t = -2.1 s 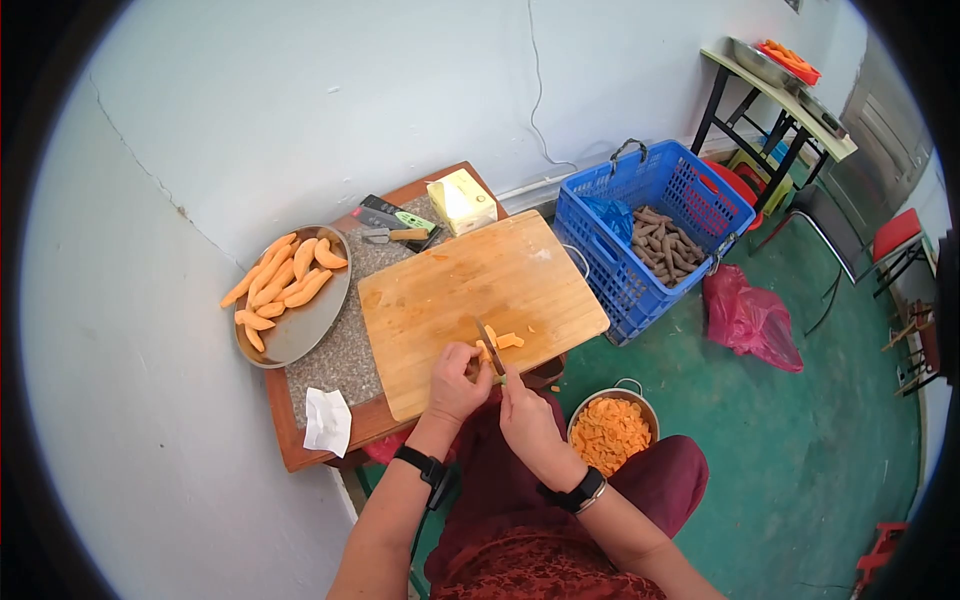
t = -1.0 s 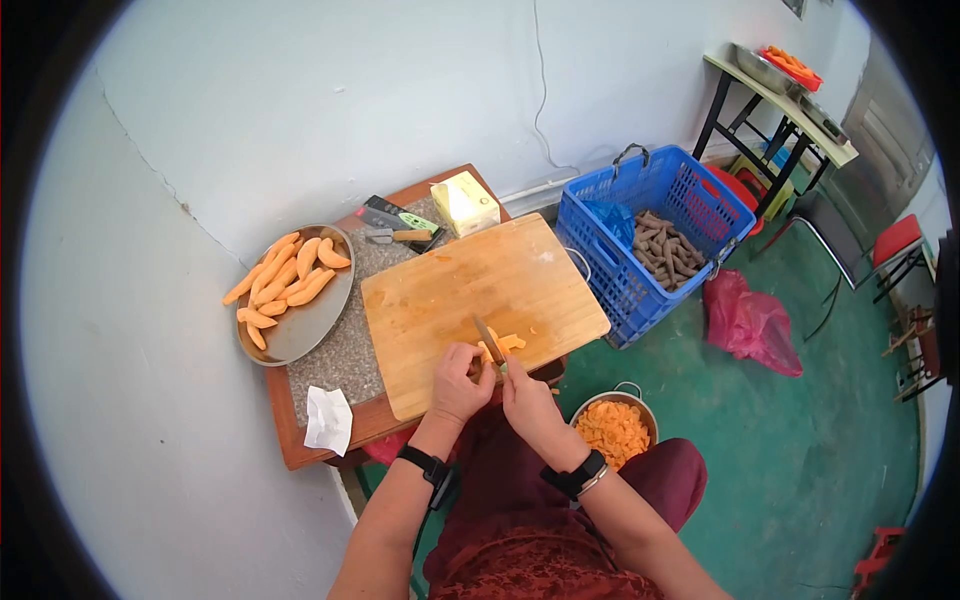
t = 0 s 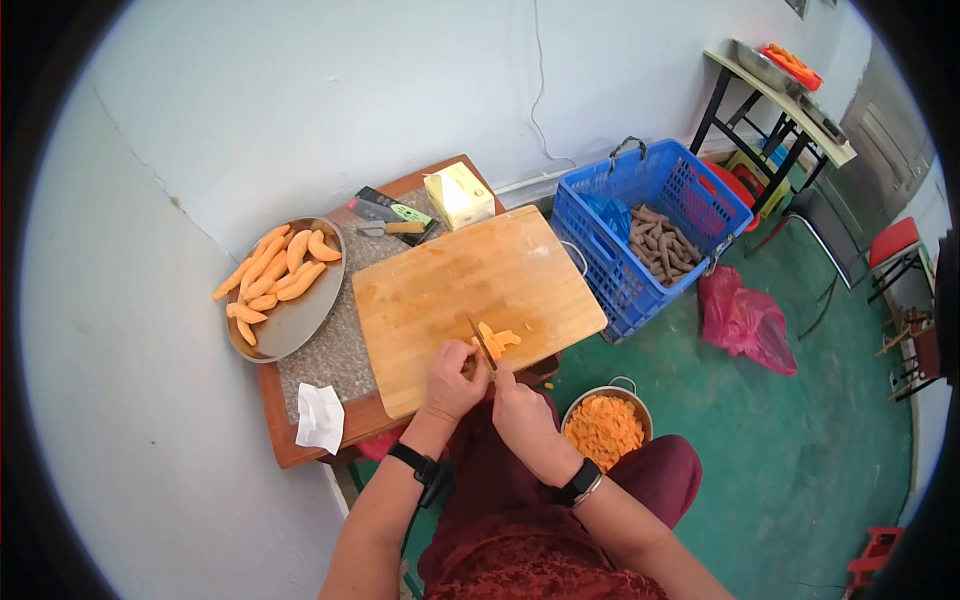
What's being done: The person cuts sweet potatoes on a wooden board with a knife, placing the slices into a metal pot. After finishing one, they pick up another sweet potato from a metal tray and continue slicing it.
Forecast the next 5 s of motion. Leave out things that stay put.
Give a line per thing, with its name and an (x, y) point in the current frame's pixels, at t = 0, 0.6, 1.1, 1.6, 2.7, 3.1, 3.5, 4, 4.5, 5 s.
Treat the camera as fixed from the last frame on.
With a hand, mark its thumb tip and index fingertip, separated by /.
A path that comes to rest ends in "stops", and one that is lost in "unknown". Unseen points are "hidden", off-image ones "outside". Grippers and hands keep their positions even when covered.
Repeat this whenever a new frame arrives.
right hand: (502, 393)/(505, 362) (500, 377)/(504, 355) (499, 390)/(506, 361) (500, 392)/(504, 360) (497, 385)/(502, 362) (496, 386)/(502, 361) (497, 389)/(501, 359) (489, 376)/(492, 351) (512, 377)/(516, 359) (506, 393)/(511, 364)

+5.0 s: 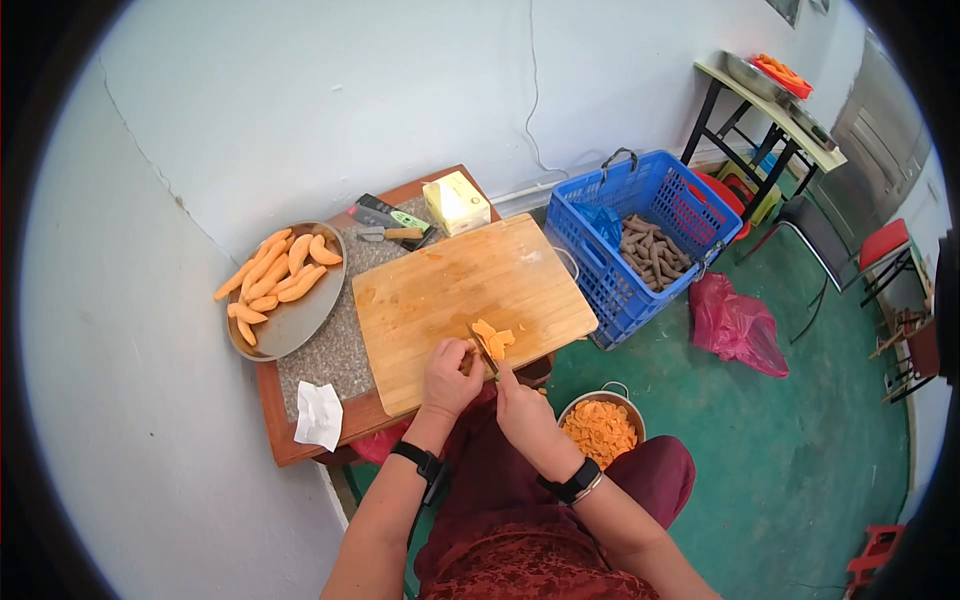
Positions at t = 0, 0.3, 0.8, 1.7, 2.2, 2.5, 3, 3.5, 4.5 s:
right hand: (501, 390)/(506, 362) (502, 396)/(503, 360) (497, 390)/(498, 357) (492, 373)/(500, 380) (498, 378)/(510, 387) (495, 384)/(507, 392) (488, 374)/(497, 380) (494, 377)/(507, 386) (493, 376)/(505, 383)

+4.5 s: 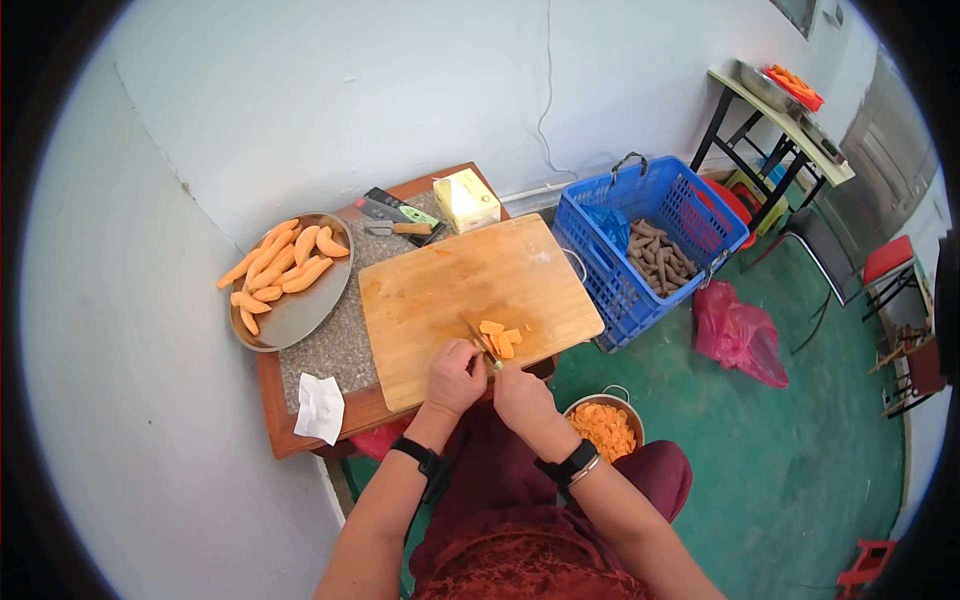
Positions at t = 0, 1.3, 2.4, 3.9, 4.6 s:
knife with green handle: (489, 352) (561, 342) (606, 368) (653, 391) (616, 388)
bunch of sweet potato slices: (501, 339) hidden (481, 319) hidden hidden
left hand: (479, 356)/(477, 354) (535, 355)/(525, 335) (498, 311)/(483, 313) (525, 379)/(533, 369) (567, 399)/(581, 386)
right hand: (498, 375)/(509, 383) (566, 373)/(573, 385) (604, 394)/(608, 407) (645, 425)/(646, 431) (613, 420)/(612, 422)

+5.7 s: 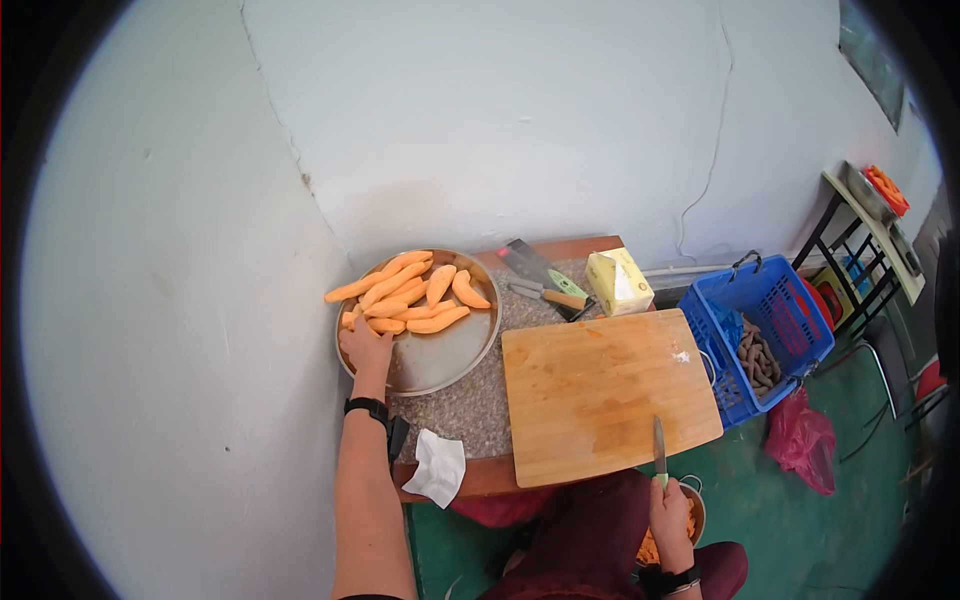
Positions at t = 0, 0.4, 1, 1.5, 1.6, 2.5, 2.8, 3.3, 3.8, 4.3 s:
knife with green handle: (660, 457) (660, 457) (665, 462) (650, 462) (652, 462) (643, 470) (638, 459) (644, 449) (636, 466) (632, 451)
curved peeled sweet potato: (354, 319) (394, 316) (617, 438) (625, 435) (627, 433) (614, 422) stops
left hand: (386, 335)/(363, 316) (396, 319)/(391, 312) (609, 428)/(611, 415) (630, 438)/(624, 430) (634, 436)/(620, 427) (618, 409)/(602, 409) stops
right hand: (655, 480)/(659, 491) (656, 481)/(662, 493) (667, 486)/(670, 491) (652, 489)/(657, 492) (653, 487)/(657, 491) (644, 501)/(650, 502) (644, 486)/(646, 492) (641, 469)/(645, 476) (637, 491)/(641, 499) (633, 474)/(635, 479)

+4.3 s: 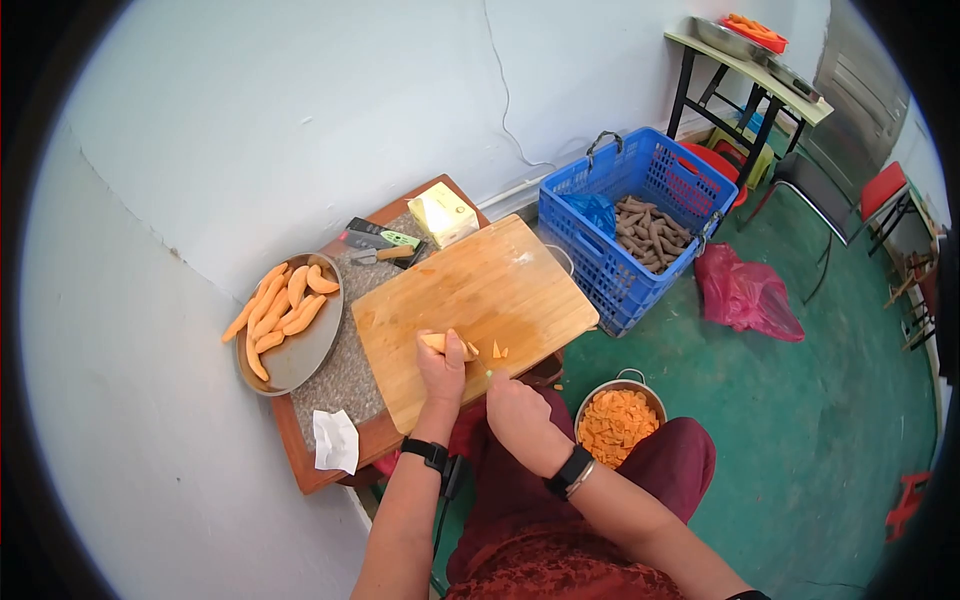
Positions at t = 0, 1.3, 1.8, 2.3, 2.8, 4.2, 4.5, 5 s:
knife with green handle: (485, 366) (480, 361) (479, 368) (480, 371) (475, 358) (477, 356) (499, 371) (509, 368)
curved peeled sweet potato: (446, 343) (447, 346) (446, 345) (445, 345) (445, 346) (447, 348) (453, 348) (477, 365)
left hand: (452, 331)/(443, 338) (452, 331)/(442, 338) (450, 331)/(441, 337) (451, 329)/(441, 338) (451, 332)/(441, 339) (450, 334)/(441, 336) (446, 350)/(443, 343) (477, 375)/(472, 358)
right hand: (496, 388)/(502, 393) (492, 382)/(498, 388) (489, 396)/(503, 403) (493, 398)/(501, 401) (490, 388)/(496, 389) (486, 380)/(496, 386) (512, 388)/(518, 402) (520, 397)/(523, 379)

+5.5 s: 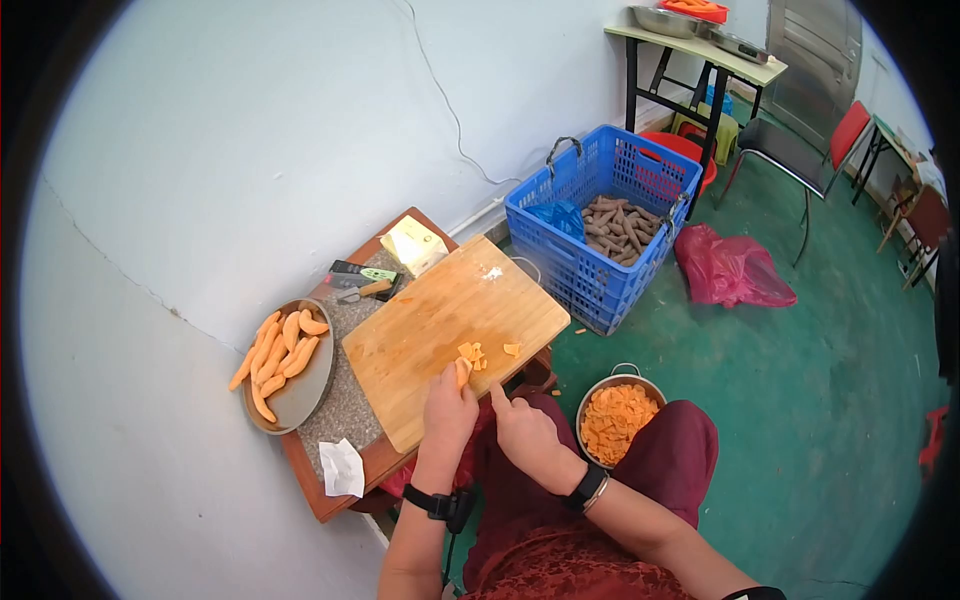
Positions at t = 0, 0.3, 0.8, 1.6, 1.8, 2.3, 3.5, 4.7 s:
knife with green handle: (485, 379) (480, 380) (471, 367) (483, 369) (486, 369) (474, 360) (478, 360) (477, 376)
right hand: (506, 419)/(500, 384) (506, 418)/(497, 387) (491, 398)/(489, 378) (502, 396)/(498, 373) (504, 398)/(501, 376) (494, 396)/(490, 369) (502, 389)/(496, 364) (499, 404)/(490, 376)

